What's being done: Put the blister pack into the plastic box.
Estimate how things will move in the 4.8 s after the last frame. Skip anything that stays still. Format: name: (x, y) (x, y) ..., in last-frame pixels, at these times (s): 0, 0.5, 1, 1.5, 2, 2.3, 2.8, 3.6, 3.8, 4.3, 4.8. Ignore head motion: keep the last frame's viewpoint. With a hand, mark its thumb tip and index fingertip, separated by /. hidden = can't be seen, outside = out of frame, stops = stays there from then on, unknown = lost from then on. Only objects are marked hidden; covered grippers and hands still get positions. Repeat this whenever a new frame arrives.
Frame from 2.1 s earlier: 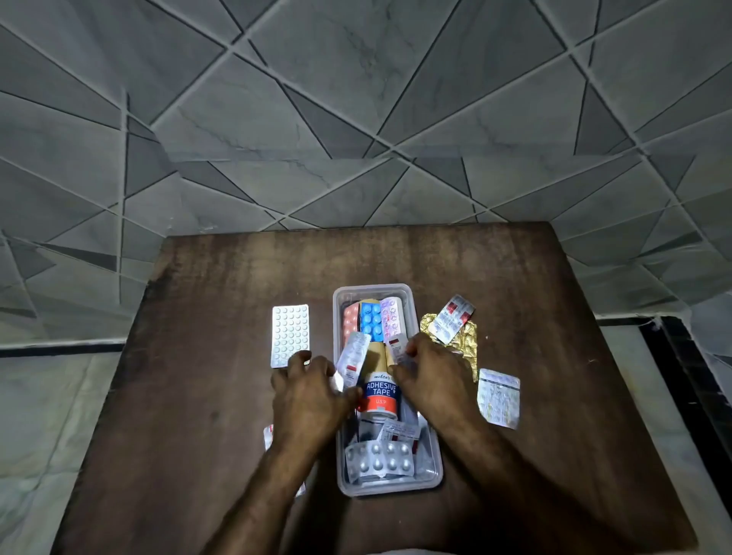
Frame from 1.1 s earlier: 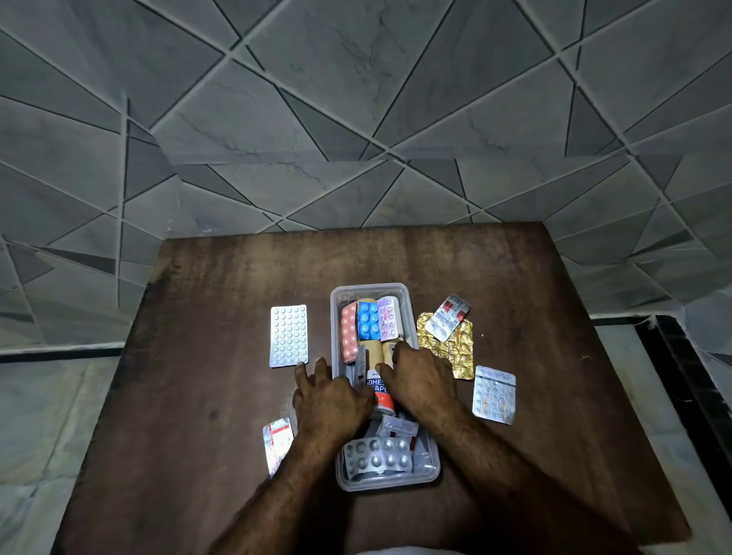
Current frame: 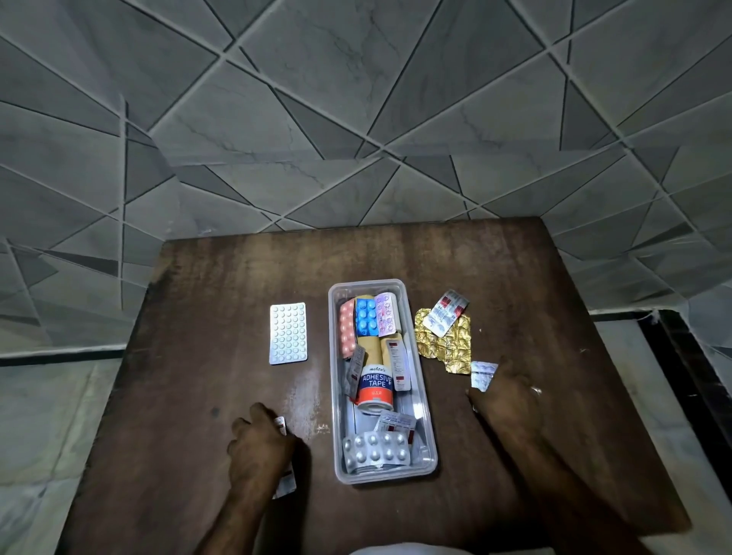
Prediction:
long silver blister strip with red print: (282, 458) (299, 427) (342, 414) (365, 407) (366, 416) (367, 420) stops
wide silver blister pack: (485, 380) (468, 372) (438, 374) (394, 402) (395, 408) (394, 411) (391, 417) (400, 429) stops
left hand: (288, 439)/(269, 423) (316, 399)/(285, 374) (362, 398)/(334, 364) (377, 400)/(358, 370) (384, 406)/(367, 375) (384, 407)/(370, 382) (371, 392)/(356, 373) (364, 387)/(359, 372) (324, 341)/(324, 335) (317, 338)/(281, 335) (303, 340)/(280, 331)
right hand: (469, 391)/(502, 373) (443, 377)/(476, 361) (414, 388)/(449, 356) (386, 416)/(410, 367) (387, 417)/(406, 383) (389, 422)/(406, 388) (385, 417)/(400, 392) (401, 397)/(398, 387) (418, 342)/(420, 342) (436, 307)/(450, 318) (428, 311)/(451, 314)

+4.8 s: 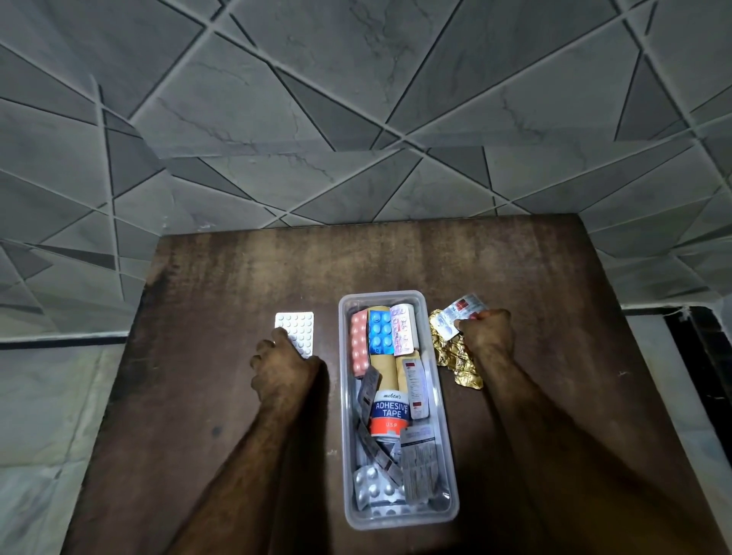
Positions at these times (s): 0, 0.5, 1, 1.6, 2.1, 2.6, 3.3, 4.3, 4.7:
white blister pack of small pills: (295, 334) (293, 327) (372, 371) (387, 395) (388, 413) (369, 416) (363, 500) stops
silver blister pack with red stripe: (457, 316) (458, 301) (406, 345) (408, 369) (411, 389) stops
gold blister pack: (456, 354) (456, 354) (456, 354) (456, 354) (456, 354) (462, 357) (482, 349) (405, 491) (405, 491)
left hand: (310, 357)/(285, 345) (320, 349)/(284, 324) (395, 396)/(359, 356) (408, 409)/(373, 369) (384, 394)/(351, 362) (360, 395)/(340, 371) (355, 400)/(339, 374) (361, 422)/(353, 401) (346, 419)/(346, 393)
right hand: (449, 322)/(473, 324) (462, 305)/(467, 294) (414, 330)/(415, 315) (415, 336)/(413, 329) (459, 354)/(495, 354) (464, 362)/(477, 355) (493, 338)/(497, 327) (448, 376)/(448, 377) (446, 412)/(453, 418)

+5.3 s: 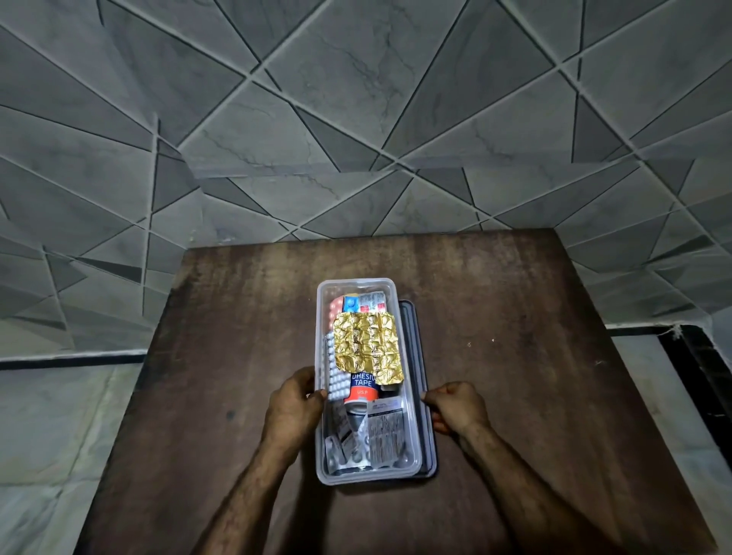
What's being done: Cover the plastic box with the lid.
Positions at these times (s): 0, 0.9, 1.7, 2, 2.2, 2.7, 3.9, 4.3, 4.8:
clear plastic box: (366, 381) (392, 381) (353, 388) (353, 388) (353, 388) (353, 388) (391, 387) stops
blue-grey plastic lid: (420, 387) (472, 338) (400, 360) (398, 369) (392, 372) stops
left hand: (328, 389)/(328, 370) (360, 384)/(350, 365) (376, 358)/(374, 363) (363, 366)/(363, 362) (359, 369)/(348, 363) (357, 377)/(344, 368) (361, 474)/(343, 453) (359, 473)/(344, 453) (357, 419)/(348, 406)
right hand: (421, 395)/(428, 403) (488, 331)/(495, 322) (407, 369)/(414, 336) (431, 382)/(435, 371) (430, 385)/(434, 366) (427, 385)/(433, 368) (433, 476)/(442, 449) (433, 474)/(442, 450) (425, 426)/(439, 418)

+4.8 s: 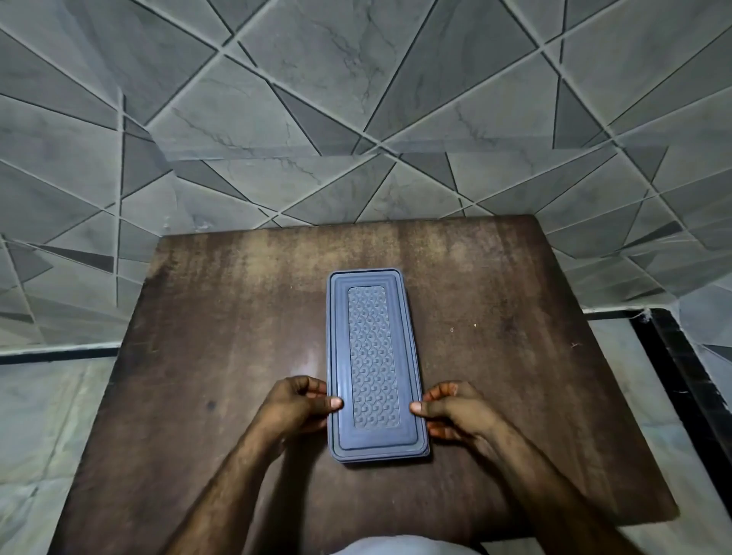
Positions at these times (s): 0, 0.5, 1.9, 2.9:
clear plastic box: (375, 372) (376, 371) (375, 359) (374, 353)
left hand: (341, 405)/(331, 393) (340, 394)/(328, 385) (340, 301)/(331, 303) (338, 260)/(331, 279)
right hand: (409, 410)/(422, 402) (407, 396)/(422, 389) (396, 304)/(404, 305) (386, 257)/(394, 269)

